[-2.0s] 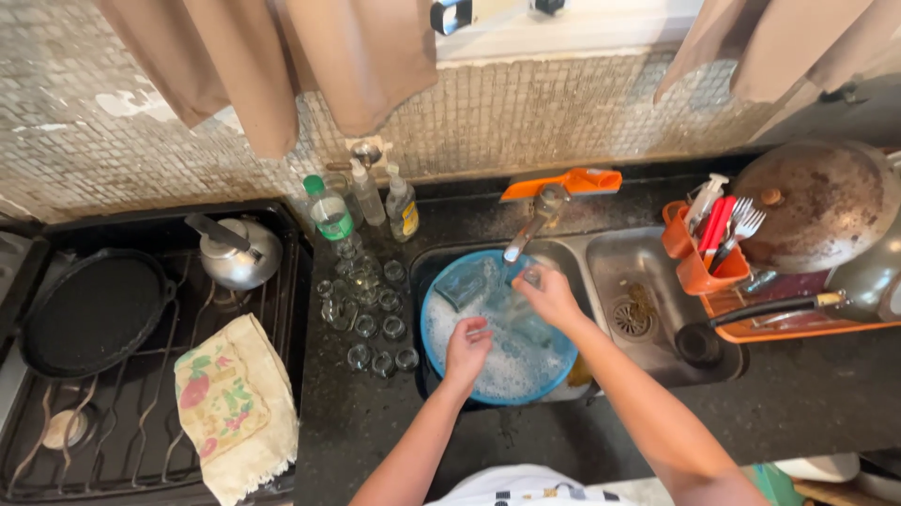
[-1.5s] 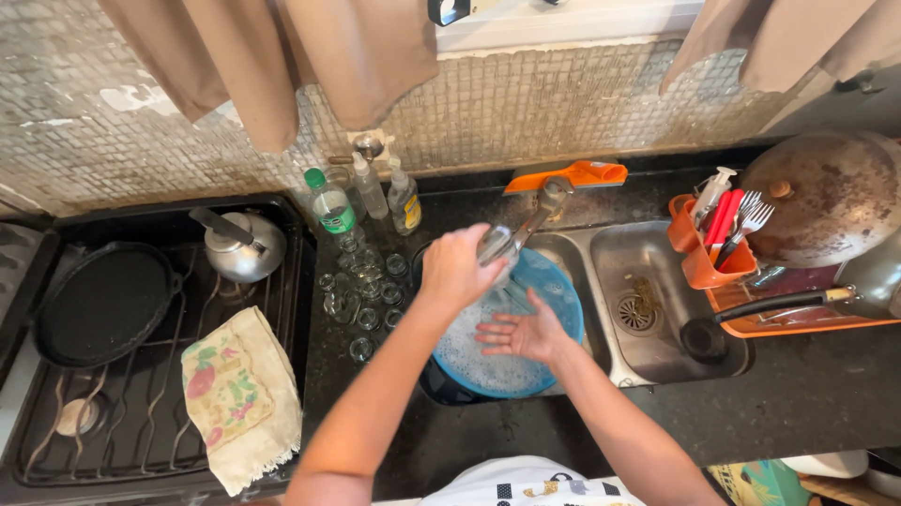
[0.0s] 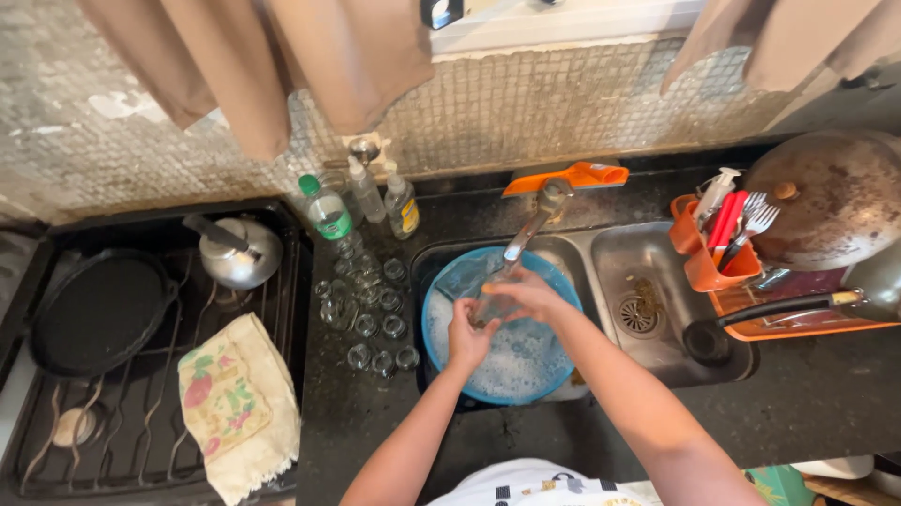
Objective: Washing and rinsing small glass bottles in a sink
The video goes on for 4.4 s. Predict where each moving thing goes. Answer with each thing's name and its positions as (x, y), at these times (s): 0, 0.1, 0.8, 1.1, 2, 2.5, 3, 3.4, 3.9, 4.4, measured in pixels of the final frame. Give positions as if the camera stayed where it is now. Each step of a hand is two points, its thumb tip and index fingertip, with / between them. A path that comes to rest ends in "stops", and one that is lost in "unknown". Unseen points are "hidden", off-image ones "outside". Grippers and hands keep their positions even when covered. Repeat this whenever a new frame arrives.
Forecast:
clear glass bottle: (493, 299) (490, 299) (498, 288) (523, 277) (530, 284) (499, 288) (495, 260) (480, 266) (516, 280) (495, 301)
left hand: (498, 320)/(476, 305) (497, 325)/(478, 307) (498, 327)/(485, 298) (501, 334)/(488, 301) (496, 341)/(488, 307) (508, 300)/(490, 272) (501, 273)/(491, 242) (488, 277)/(476, 253) (501, 276)/(487, 271) (513, 333)/(491, 310)
right hand: (484, 286)/(499, 273) (475, 305)/(493, 282) (479, 300)/(502, 271) (503, 297)/(527, 268) (511, 304)/(534, 273) (541, 267)/(496, 296) (528, 293)/(491, 315) (518, 295)/(482, 314) (557, 270)/(553, 280) (474, 316)/(494, 275)

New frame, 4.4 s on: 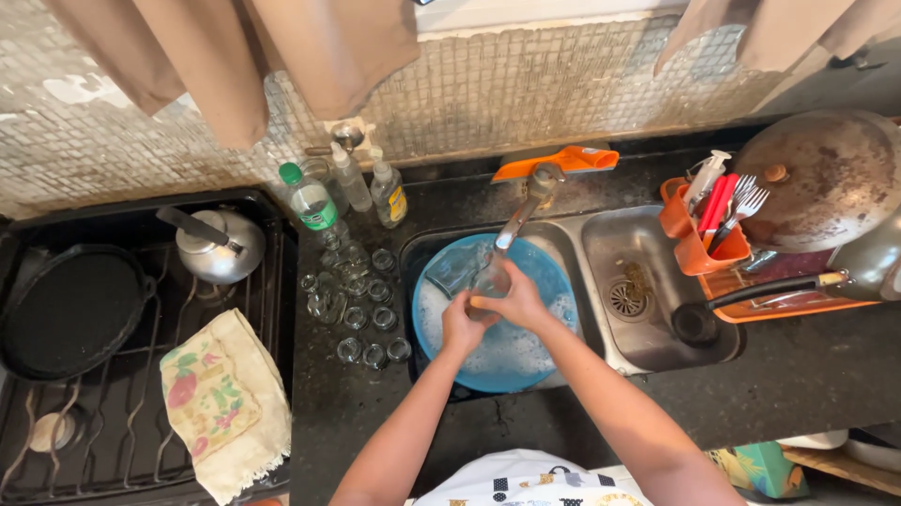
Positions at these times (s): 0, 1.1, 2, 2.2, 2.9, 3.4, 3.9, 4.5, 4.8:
clear glass bottle: (487, 288) (480, 289) (477, 279) (475, 296) (487, 283) (495, 274) (483, 294) (455, 321) (459, 338)
left hand: (505, 320)/(483, 297) (485, 308)/(470, 284) (489, 292)/(477, 271) (476, 324)/(463, 306) (492, 306)/(479, 286) (512, 276)/(497, 259) (512, 287)/(488, 271) (480, 323)/(458, 322) (486, 337)/(471, 329)
right hand: (466, 305)/(486, 263) (498, 264)/(485, 287) (506, 261)/(470, 283) (468, 288)/(488, 268) (475, 293)/(503, 254) (516, 268)/(479, 307) (521, 254)/(503, 287) (507, 341)/(518, 307) (565, 302)/(581, 289)

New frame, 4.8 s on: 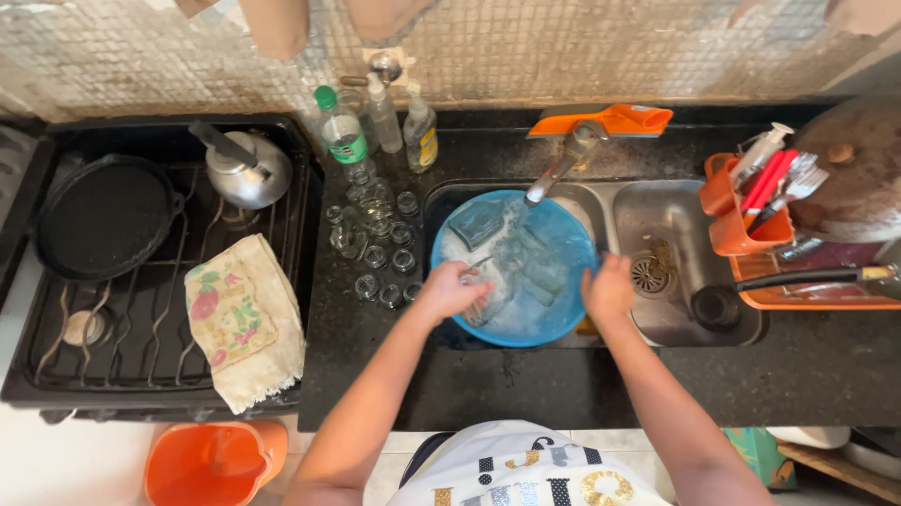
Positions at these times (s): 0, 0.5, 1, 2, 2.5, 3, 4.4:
clear glass bottle: (479, 291) (451, 318) (353, 322) (319, 314) (328, 281) stops
left hand: (506, 293)/(490, 284) (473, 320)/(451, 301) (371, 330)/(342, 321) (341, 315)/(309, 315) (348, 286)/(318, 280) (350, 290)/(317, 276) (454, 338)/(452, 316)
right hand: (586, 272)/(605, 260) (583, 271)/(594, 278) (585, 274)/(591, 283) (594, 269)/(599, 276) (602, 263)/(605, 267) (602, 264)/(607, 270) (505, 327)/(520, 311)

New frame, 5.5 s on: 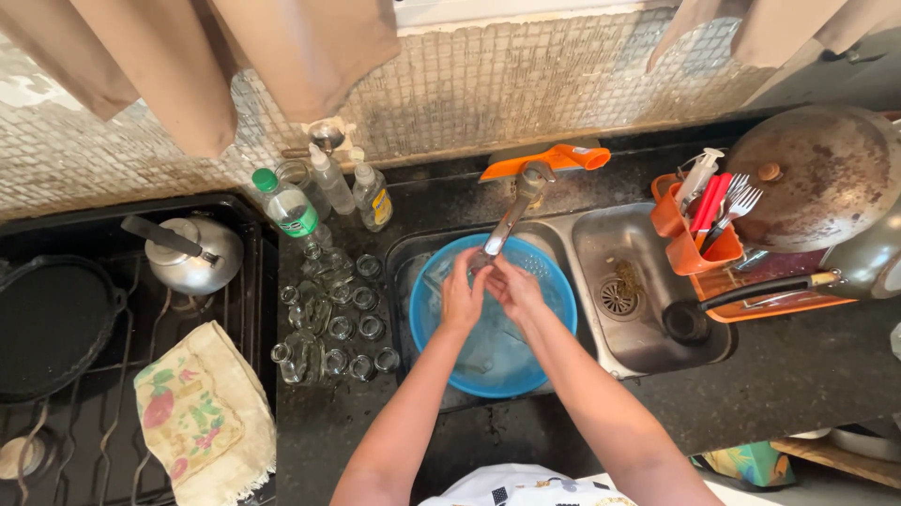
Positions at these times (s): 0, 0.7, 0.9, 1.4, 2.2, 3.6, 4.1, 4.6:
small clear glass jar: (483, 263) (501, 265) (500, 270) (488, 271) (491, 274) (490, 273) (496, 303) (501, 339)
left hand: (489, 267)/(478, 248) (496, 261)/(497, 259) (504, 265)/(500, 267) (487, 264)/(488, 265) (484, 244)/(501, 257) (485, 257)/(483, 260) (499, 279)/(482, 290) (496, 342)/(496, 331)
right hand: (493, 250)/(492, 262) (502, 259)/(504, 250) (503, 253)/(497, 269) (481, 260)/(484, 279) (495, 265)/(497, 271) (489, 259)/(492, 258) (496, 320)/(492, 302) (501, 334)/(499, 317)

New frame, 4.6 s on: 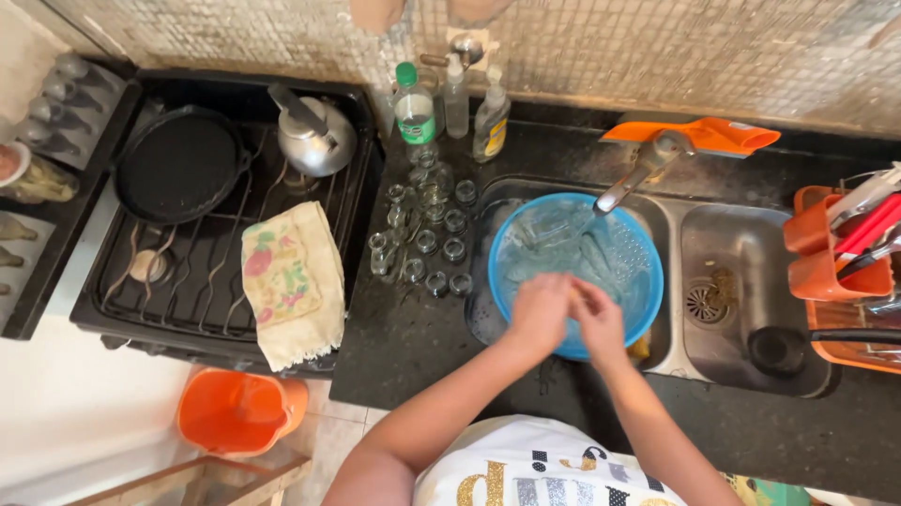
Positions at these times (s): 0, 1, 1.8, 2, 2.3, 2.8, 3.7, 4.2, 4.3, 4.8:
small clear glass jar: (570, 299) (418, 305) stops
left hand: (565, 301)/(568, 290) (435, 331)/(418, 308) (556, 264)/(560, 238) (581, 233)/(583, 206) (575, 210)/(580, 211) (579, 205)/(577, 231) (579, 222)/(574, 215) (568, 205)/(569, 221) (575, 220)/(567, 216) (575, 214)/(574, 238)
right hand: (571, 296)/(573, 279) (553, 277)/(573, 247) (585, 225)/(574, 221) (591, 217)/(584, 225) (573, 224)/(565, 227) (578, 234)/(590, 231) (578, 222)/(570, 219) (575, 227)/(571, 232) (583, 224)/(570, 219) (578, 230)/(571, 237)

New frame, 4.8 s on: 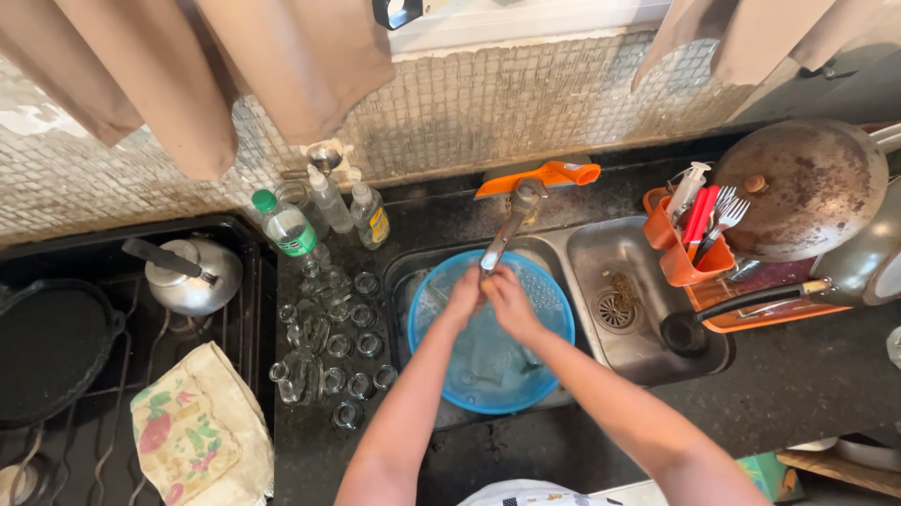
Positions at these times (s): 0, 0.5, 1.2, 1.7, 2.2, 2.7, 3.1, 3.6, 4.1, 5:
small clear glass jar: (484, 282) (450, 333) (393, 418) (384, 411) stops
small squarish glass bottle: hidden hidden hidden hidden (501, 343) (487, 282) (502, 281) (498, 313) (482, 327) (488, 328)
left hand: (480, 264)/(487, 286) (509, 328)/(502, 325) (404, 423)/(386, 405) (390, 421)/(374, 401) (422, 398)/(417, 378) (455, 302)/(466, 311) (490, 269)/(491, 284) (492, 302)/(469, 304) (491, 316)/(459, 309) (490, 348)/(467, 334)
right hand: (485, 281)/(482, 289) (518, 310)/(508, 311) (492, 340)/(496, 325) (455, 358)/(483, 325) (489, 324)/(490, 324) (507, 258)/(488, 252) (483, 308)/(502, 249) (514, 319)/(511, 312) (504, 327)/(495, 339) (504, 333)/(499, 307)

